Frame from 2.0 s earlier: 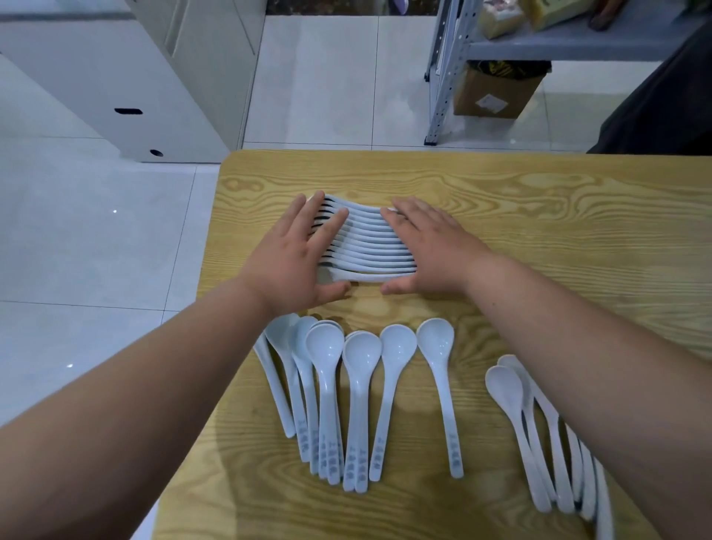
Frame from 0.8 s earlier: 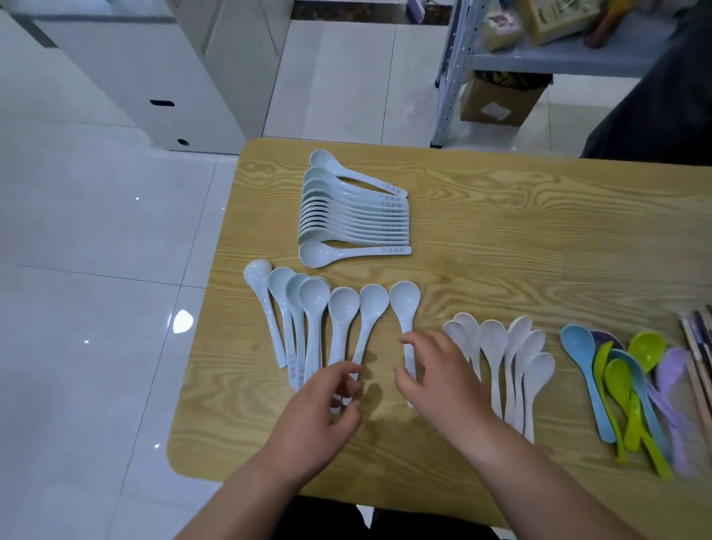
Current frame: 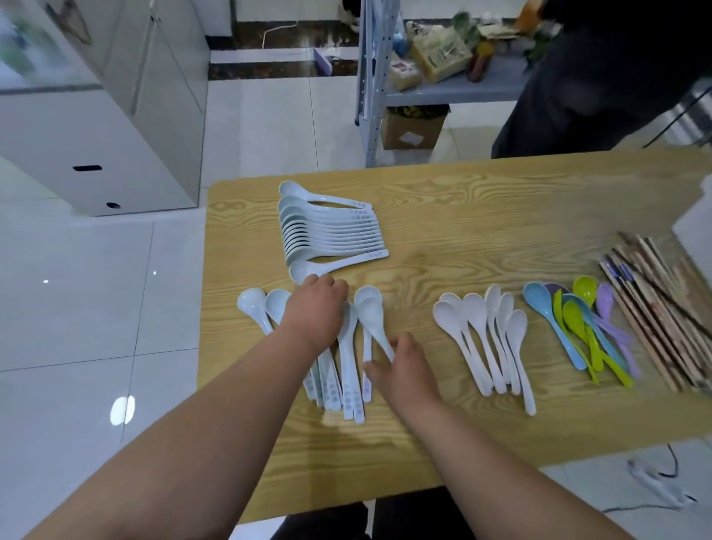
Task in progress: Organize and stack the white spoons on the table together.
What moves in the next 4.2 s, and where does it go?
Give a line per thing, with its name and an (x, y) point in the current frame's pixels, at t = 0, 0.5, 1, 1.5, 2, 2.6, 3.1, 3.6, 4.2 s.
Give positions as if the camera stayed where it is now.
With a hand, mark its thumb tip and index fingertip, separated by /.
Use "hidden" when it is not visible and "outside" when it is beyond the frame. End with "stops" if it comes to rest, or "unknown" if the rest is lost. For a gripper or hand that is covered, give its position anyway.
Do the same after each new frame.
white spoon with patterned handle: (378, 332) (392, 343) (330, 418) (395, 428) (489, 453) (404, 409) (354, 393) (343, 288) (335, 276)
nested pair of white spoons: (347, 359) (334, 381) (324, 437) (391, 453) (490, 467) (405, 427) (353, 402) (342, 292) (332, 270)
left hand: (331, 304)/(337, 298) (288, 347)/(307, 341) (274, 359)/(304, 374) (352, 378)/(365, 385) (474, 384)/(459, 370) (374, 413)/(380, 380) (313, 402)/(325, 380) (312, 288)/(310, 275) (310, 281)/(303, 272)
right hand: (367, 362)/(387, 348) (398, 369)/(400, 367) (357, 460)/(337, 461) (416, 465)/(388, 460) (516, 470)/(488, 463) (450, 437)/(443, 455) (380, 407)/(401, 411) (365, 295)/(358, 278) (356, 280)/(353, 267)

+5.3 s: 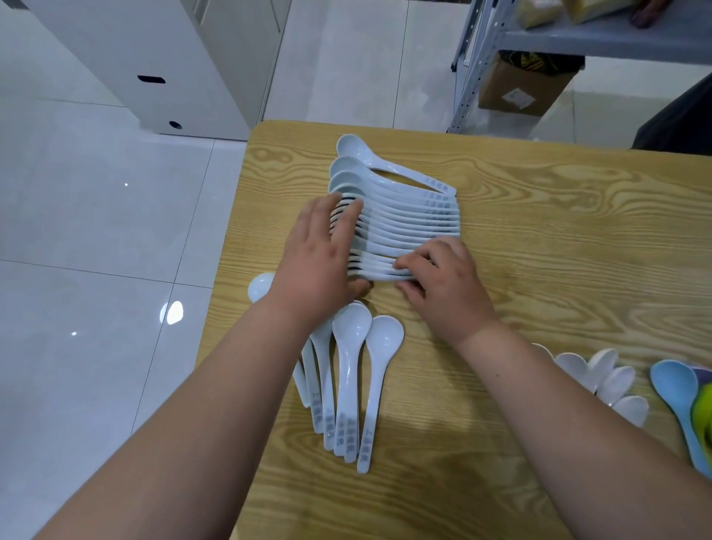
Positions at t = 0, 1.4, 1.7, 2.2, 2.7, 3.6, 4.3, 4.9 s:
left hand: (365, 284)/(349, 204) (378, 280)/(360, 216) (388, 278)/(363, 217) (386, 248)/(343, 172) (394, 270)/(369, 187) (383, 271)/(371, 208) (386, 257)/(377, 203) (346, 466)/(364, 430)
right hand: (402, 279)/(403, 264) (393, 219)/(397, 186) (396, 272)/(406, 193) (398, 284)/(407, 192) (396, 280)/(405, 192) (410, 214)/(407, 189) (412, 221)/(427, 172) (425, 457)/(414, 430)

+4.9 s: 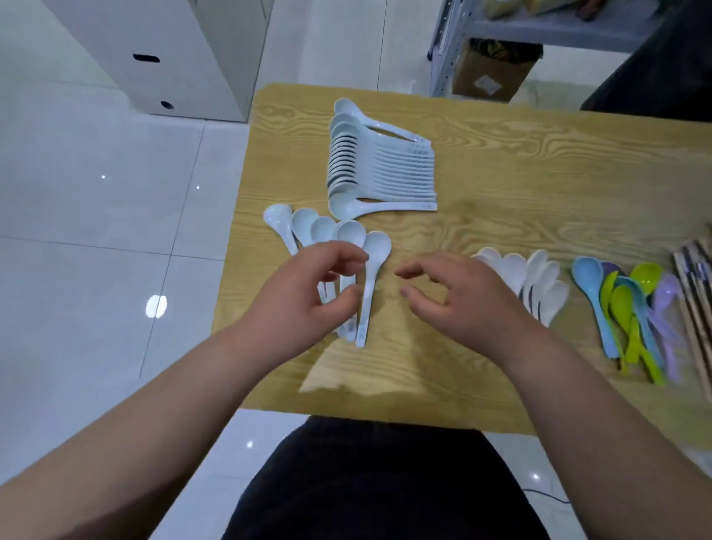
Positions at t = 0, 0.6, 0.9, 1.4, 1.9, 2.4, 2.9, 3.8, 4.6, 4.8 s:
white spoon with patterned handle: (369, 283) (369, 283) (369, 283) (369, 272) (385, 283) (419, 293) (407, 362) (347, 295) (404, 213) (386, 224)
white spoon with patterned handle: (348, 278) (348, 278) (348, 278) (352, 273) (360, 276) (370, 314) (399, 370) (347, 306) (400, 213) (381, 221)
white spoon with patterned handle: hidden hidden hidden hidden (280, 268) (364, 334) (396, 383) (342, 314) (396, 212) (376, 218)
left hand: (353, 289)/(364, 261) (323, 374)/(335, 348) (295, 354)/(301, 331) (234, 302)/(246, 291) (285, 276)/(290, 258) (335, 249)/(345, 242) (366, 279)/(371, 275) (304, 252)/(318, 243) (342, 269)/(315, 236) (342, 295)/(315, 258)
right hand: (405, 286)/(397, 272) (394, 358)/(383, 348) (364, 311)/(379, 285) (349, 293)/(356, 275) (368, 305)/(370, 287) (420, 314)/(421, 283) (403, 364)/(395, 341) (371, 313)/(356, 339) (416, 226)/(414, 243) (399, 234)/(407, 245)

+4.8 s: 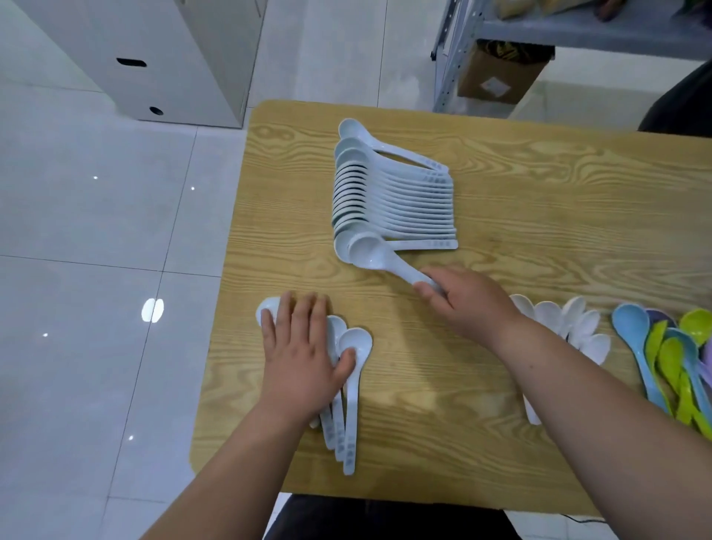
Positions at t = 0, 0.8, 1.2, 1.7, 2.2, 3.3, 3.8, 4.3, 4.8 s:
stack of nested white spoons: (390, 197) (390, 197) (392, 200) (393, 203) (393, 221) (388, 229) (388, 228) (387, 222) (391, 214)
white spoon with patterned handle: (400, 267) (379, 260) hidden hidden hidden hidden hidden hidden hidden
white spoon with patterned handle: (395, 264) (380, 252) hidden hidden hidden hidden hidden hidden hidden
white spoon with patterned handle: (390, 262) (379, 246) hidden hidden hidden hidden hidden hidden hidden
left hand: (352, 350)/(320, 304) (347, 261)/(328, 250) (381, 261)/(382, 196) (371, 259)/(380, 200) (394, 270)/(380, 213) (392, 276)/(377, 218) (392, 276)/(378, 218) (395, 272)/(380, 213) (400, 257)/(380, 206)
right hand: (418, 282)/(426, 293) (402, 269)/(403, 255) (404, 257)/(408, 252) (406, 146)/(392, 142) (397, 173)/(383, 162) (402, 191)/(397, 181) (402, 200)/(404, 174) (402, 199)/(405, 171) (411, 200)/(423, 163)

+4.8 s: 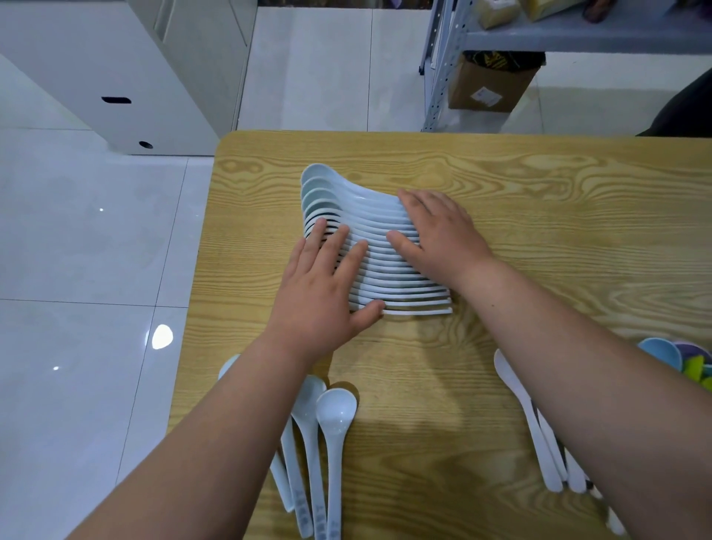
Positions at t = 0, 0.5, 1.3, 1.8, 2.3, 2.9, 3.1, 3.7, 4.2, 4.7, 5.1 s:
white spoon with patterned handle: (268, 448) (268, 448) (262, 429) (237, 445) outside (448, 516) outside outside outside (408, 483) (368, 431)
bunch of three white spoons: (310, 448) (310, 448) (315, 433) (325, 430) (314, 521) outside (573, 524) outside (566, 511) (406, 457) (368, 417)
left hand: (381, 300)/(356, 241) (334, 316)/(330, 278) (246, 427)/(220, 371) (242, 419)/(228, 369) (233, 512)/(257, 463) (379, 454)/(395, 403) (562, 491)/(546, 433) (708, 493)/(648, 455) (612, 484)/(551, 425) (371, 514)/(375, 479) (299, 467)/(317, 436)
right hand: (392, 231)/(404, 189) (403, 281)/(395, 255) (286, 504)/(315, 434) (325, 490)/(318, 452) outside outside outside outside outside (501, 515)/(511, 525) (406, 479)/(416, 439)

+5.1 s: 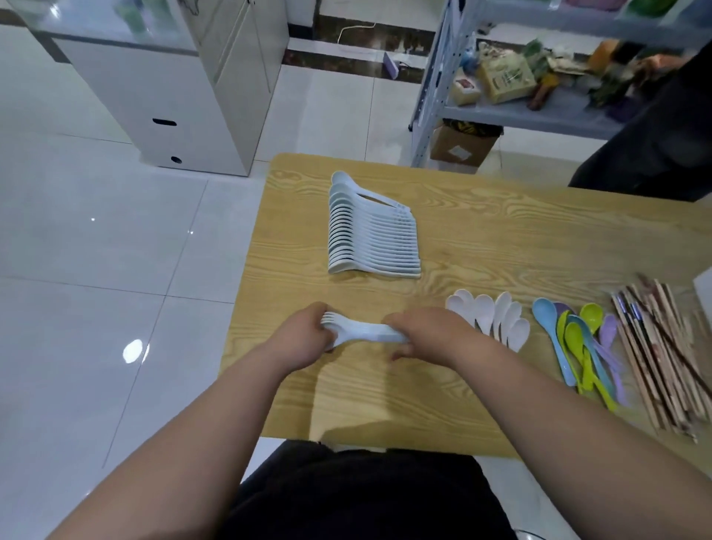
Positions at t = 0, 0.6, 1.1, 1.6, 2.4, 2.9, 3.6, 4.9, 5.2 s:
stack of nested white spoons: (372, 230) (372, 230) (372, 230) (374, 240) (373, 242) (366, 267) (355, 321) (344, 308) (343, 307)
white spoon with patterned handle: (365, 333) (362, 327) (368, 301) hidden hidden hidden hidden hidden hidden
bunch of three white spoons: (365, 327) (364, 318) (370, 293) hidden hidden hidden hidden hidden hidden
left hand: (327, 336)/(337, 324) (332, 326)/(341, 302) (344, 298)/(334, 279) (367, 294)/(361, 241) (375, 289)/(364, 245) (363, 311)/(354, 268) (354, 374)/(341, 326) (341, 357)/(330, 312) (341, 356)/(330, 312)
right hand: (388, 352)/(394, 334) (380, 334)/(389, 310) (386, 306)/(381, 281) (394, 295)/(379, 275) (377, 194)/(365, 190) (363, 224)/(351, 216) (326, 267)/(320, 256) (342, 274)/(341, 255) (341, 273)/(341, 253)

